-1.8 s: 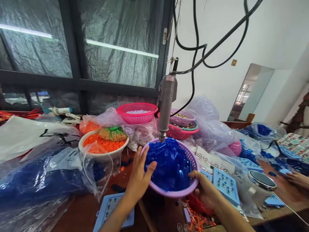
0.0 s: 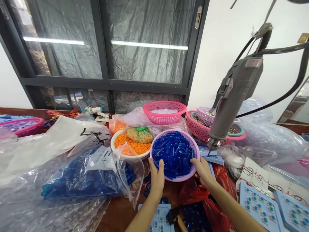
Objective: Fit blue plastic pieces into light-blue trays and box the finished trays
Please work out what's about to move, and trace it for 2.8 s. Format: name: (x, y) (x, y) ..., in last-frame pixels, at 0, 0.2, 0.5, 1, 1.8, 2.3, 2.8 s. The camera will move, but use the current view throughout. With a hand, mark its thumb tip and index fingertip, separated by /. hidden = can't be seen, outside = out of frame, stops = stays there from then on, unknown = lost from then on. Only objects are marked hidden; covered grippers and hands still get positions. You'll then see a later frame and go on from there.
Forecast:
right hand: (189, 155)/(188, 158) (192, 157)/(194, 153) (191, 158)/(193, 153) (190, 151)/(193, 145) (169, 170)/(166, 159) (169, 166)/(167, 157) (176, 177)/(173, 166)

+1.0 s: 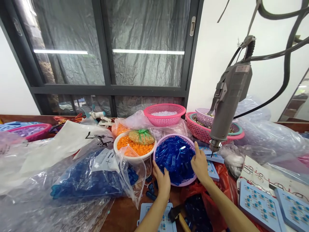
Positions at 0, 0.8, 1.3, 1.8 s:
right hand: (190, 152)/(193, 145) (170, 171)/(166, 159) (170, 166)/(167, 157) (177, 176)/(173, 166)

